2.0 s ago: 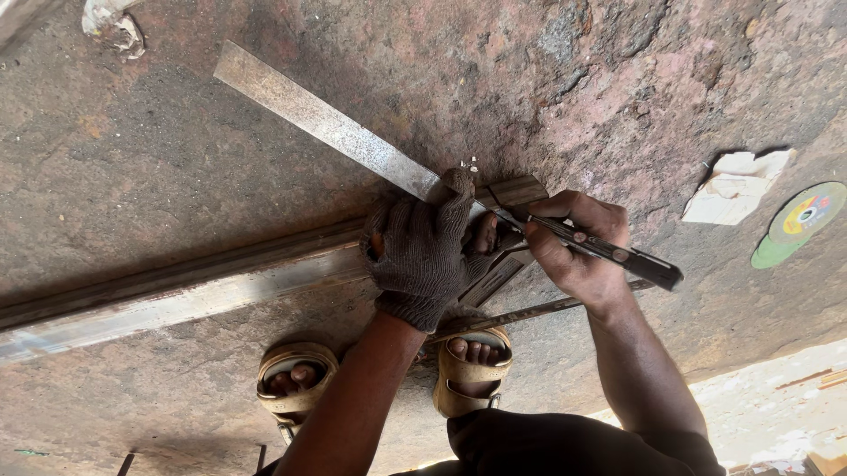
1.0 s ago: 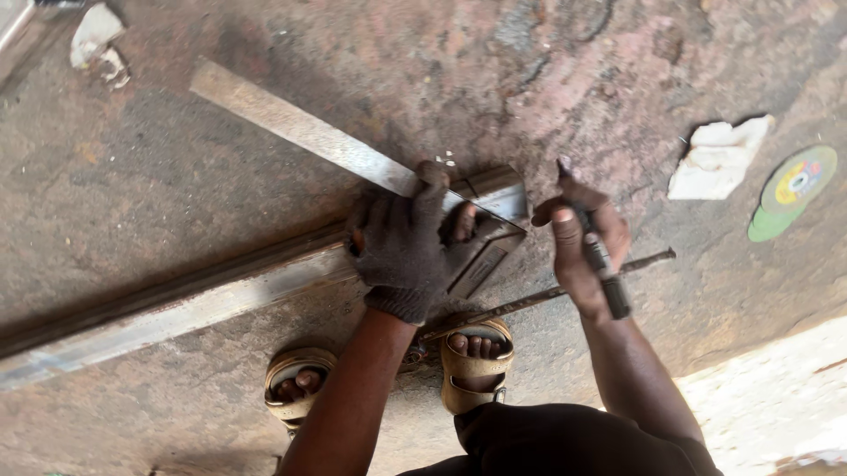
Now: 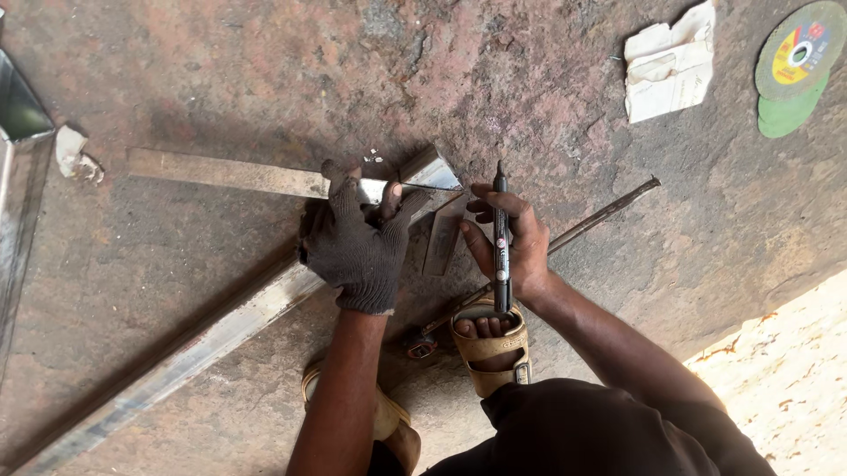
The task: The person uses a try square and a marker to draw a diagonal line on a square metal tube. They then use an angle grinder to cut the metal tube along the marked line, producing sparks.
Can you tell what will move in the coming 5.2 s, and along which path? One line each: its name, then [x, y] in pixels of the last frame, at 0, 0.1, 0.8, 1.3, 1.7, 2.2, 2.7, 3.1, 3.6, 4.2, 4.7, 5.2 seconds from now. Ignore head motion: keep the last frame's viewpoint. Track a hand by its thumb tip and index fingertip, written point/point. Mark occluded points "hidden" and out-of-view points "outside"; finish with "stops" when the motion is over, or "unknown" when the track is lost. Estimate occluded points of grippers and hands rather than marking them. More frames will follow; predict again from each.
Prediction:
steel try square: [315, 186] [314, 185] [327, 191] [357, 188] [368, 193] [366, 198] [373, 199] [375, 195] [377, 196] [362, 197] [364, 197] [374, 196]
black marker pen: [502, 241] [499, 239] [502, 215] [529, 223] [520, 215] [511, 221] [506, 218] [498, 205] [494, 208] [497, 212] stops
left hand: [398, 181]/[356, 170] [400, 182]/[356, 170] [405, 184]/[360, 170] [412, 194]/[338, 167] [420, 201]/[343, 177] [419, 200]/[348, 181] [425, 200]/[341, 181] [425, 197]/[335, 180] [428, 199]/[339, 178] [418, 201]/[337, 181] [419, 204]/[335, 182] [425, 199]/[340, 177]
right hand: [463, 224]/[488, 200] [466, 223]/[490, 199] [466, 205]/[487, 178] [497, 210]/[515, 183] [495, 204]/[510, 180] [484, 206]/[494, 183] [480, 204]/[496, 175] [474, 200]/[494, 165] [469, 196]/[488, 167] [464, 197]/[482, 173] [466, 199]/[482, 176] [473, 202]/[483, 176]

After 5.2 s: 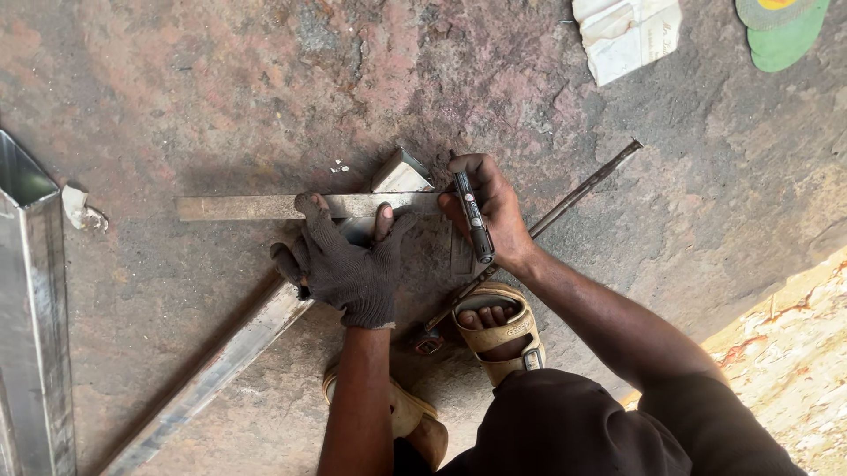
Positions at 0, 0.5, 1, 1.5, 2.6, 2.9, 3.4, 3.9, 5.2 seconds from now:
steel try square: [339, 206] [338, 204] [337, 203] [337, 204] [337, 204] [336, 205] [335, 203] [336, 203] [315, 201]
black marker pen: [471, 212] [472, 207] [474, 207] [477, 207] [478, 204] [479, 204] [485, 202] [487, 199] [436, 145]
right hand: [444, 199]/[451, 171] [440, 195]/[450, 168] [443, 199]/[452, 168] [443, 195]/[451, 169] [442, 194]/[451, 170] [443, 194]/[452, 170] [446, 192]/[455, 167] [449, 191]/[457, 168] [406, 172]/[397, 168]

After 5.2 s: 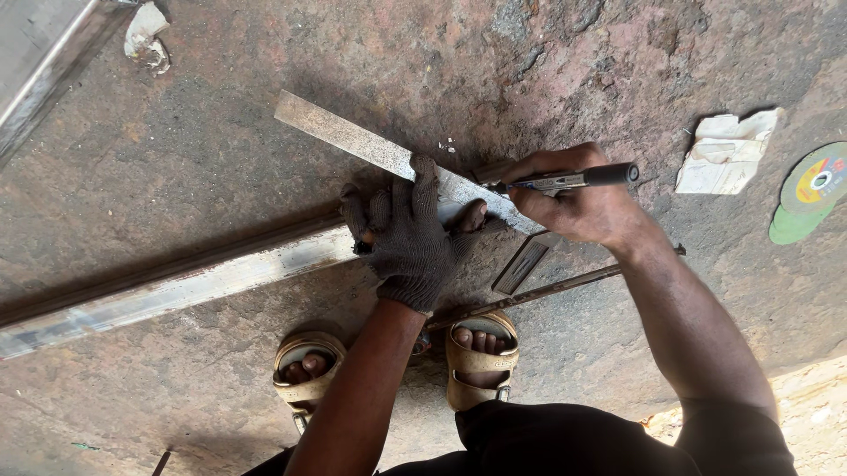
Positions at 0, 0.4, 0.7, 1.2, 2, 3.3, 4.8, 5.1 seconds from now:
steel try square: [418, 169] [416, 169] [419, 171] [428, 179] [430, 166] [841, 152] outside outside
black marker pen: [566, 180] [561, 181] [595, 201] [618, 238] [529, 240] [697, 263] hidden hidden
left hand: [486, 214]/[423, 158] [483, 209]/[422, 159] [483, 209]/[424, 159] [484, 212]/[420, 163] [485, 266]/[421, 192] [139, 173]/[87, 75] [199, 151]/[150, 58] [58, 12]/outside
right hand: [522, 188]/[510, 180] [514, 188]/[504, 178] [545, 200]/[535, 199] [583, 213]/[576, 201] [525, 222]/[543, 199] [710, 240]/[759, 220] [542, 48]/outside [561, 62]/outside

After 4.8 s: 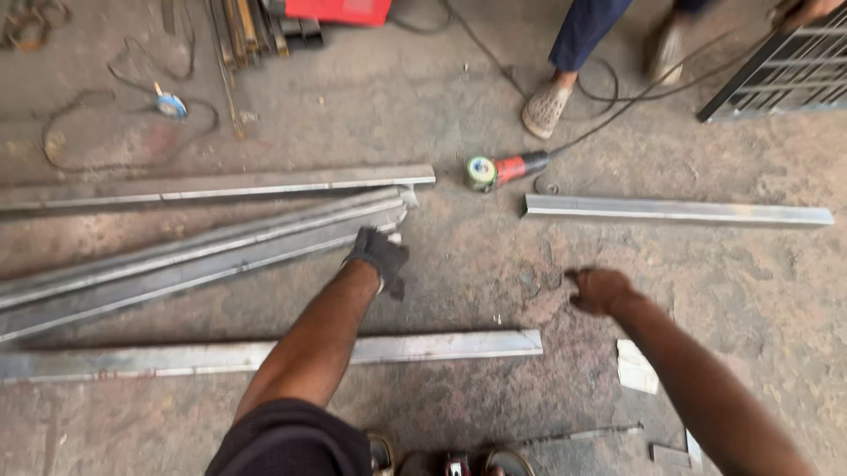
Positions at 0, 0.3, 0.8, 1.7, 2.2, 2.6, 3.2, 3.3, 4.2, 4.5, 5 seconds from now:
left hand: [396, 305]/[392, 263] [394, 235]/[394, 177] [399, 255]/[405, 208] [426, 230]/[437, 182] [423, 226]/[430, 183] [429, 239]/[435, 190] [432, 253]/[438, 200] [431, 252]/[437, 199] [443, 260]/[451, 207] [426, 263]/[429, 208] [412, 266]/[420, 215]
right hand: [569, 303]/[564, 277] [578, 311]/[575, 287] [590, 297]/[586, 274] [624, 294]/[614, 271] [549, 390]/[543, 354] [522, 378]/[509, 355] [503, 369]/[490, 351] [504, 367]/[490, 349] [546, 352]/[525, 335] [612, 341]/[590, 322] [673, 300]/[678, 273]

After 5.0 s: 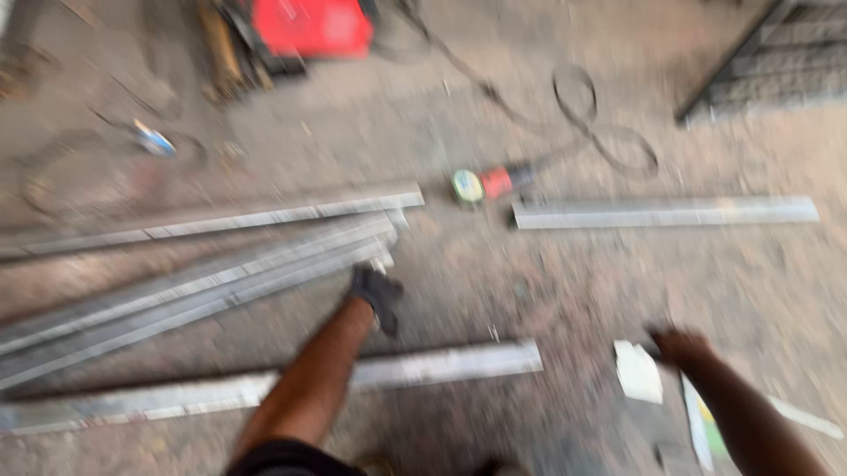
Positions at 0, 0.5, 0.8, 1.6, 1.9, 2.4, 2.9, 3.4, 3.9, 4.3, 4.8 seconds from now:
long square metal tube: [257, 390] [257, 390] [257, 390] [257, 390] [257, 390] [257, 390] [257, 390] [257, 390] [257, 390] [257, 390] [376, 397]
red and black angle grinder: [492, 182] [492, 182] [492, 182] [444, 181] [500, 211] [601, 454] [578, 474] [581, 429] [526, 397] [551, 380] [647, 339]
left hand: [390, 335]/[395, 284] [406, 407]/[413, 342] [419, 403]/[405, 352] [418, 411]/[399, 363] [422, 391]/[411, 341] [456, 421]/[456, 357] outside outside/[536, 457] outside/[516, 432] outside/[527, 422] [463, 434]/[459, 368]
right hand: [638, 350]/[638, 323] [534, 262]/[550, 232] [478, 232]/[478, 188] [450, 181]/[451, 165] [511, 225]/[518, 202] [584, 464]/[617, 469] [558, 475]/[596, 463] [583, 416]/[576, 402] [531, 391]/[530, 370] [552, 382]/[546, 367] [641, 367]/[649, 332]

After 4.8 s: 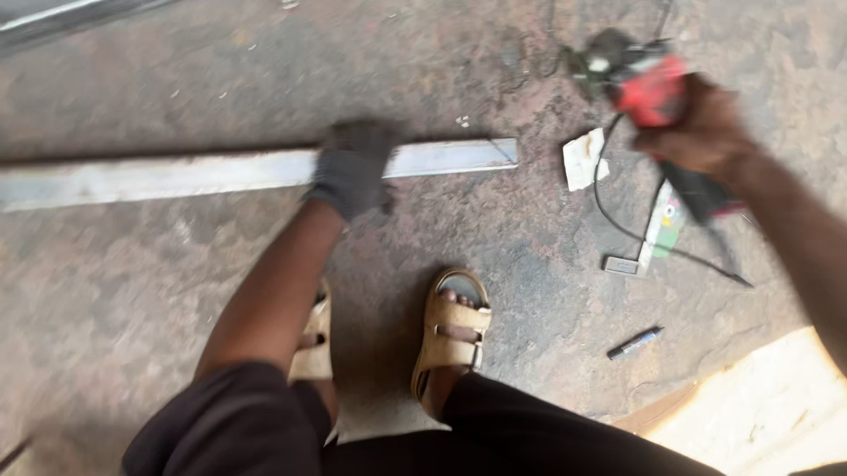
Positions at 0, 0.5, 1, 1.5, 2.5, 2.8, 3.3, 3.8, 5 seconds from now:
long square metal tube: [257, 171] [269, 175] [278, 174] [291, 177] stops
red and black angle grinder: [664, 116] [612, 154] [604, 165] [583, 168] [580, 173] [579, 175] [579, 175] [575, 174] [579, 166]
left hand: [395, 204]/[398, 125] [388, 187]/[367, 131] [392, 196]/[355, 128] [387, 204]/[356, 134] stops
right hand: [630, 148]/[661, 104] [600, 182]/[614, 147] [595, 199]/[603, 164] [582, 200]/[586, 170] [580, 207]/[583, 173] [581, 207]/[584, 175] [581, 208]/[582, 176] [576, 208]/[581, 175] [582, 199]/[584, 166]

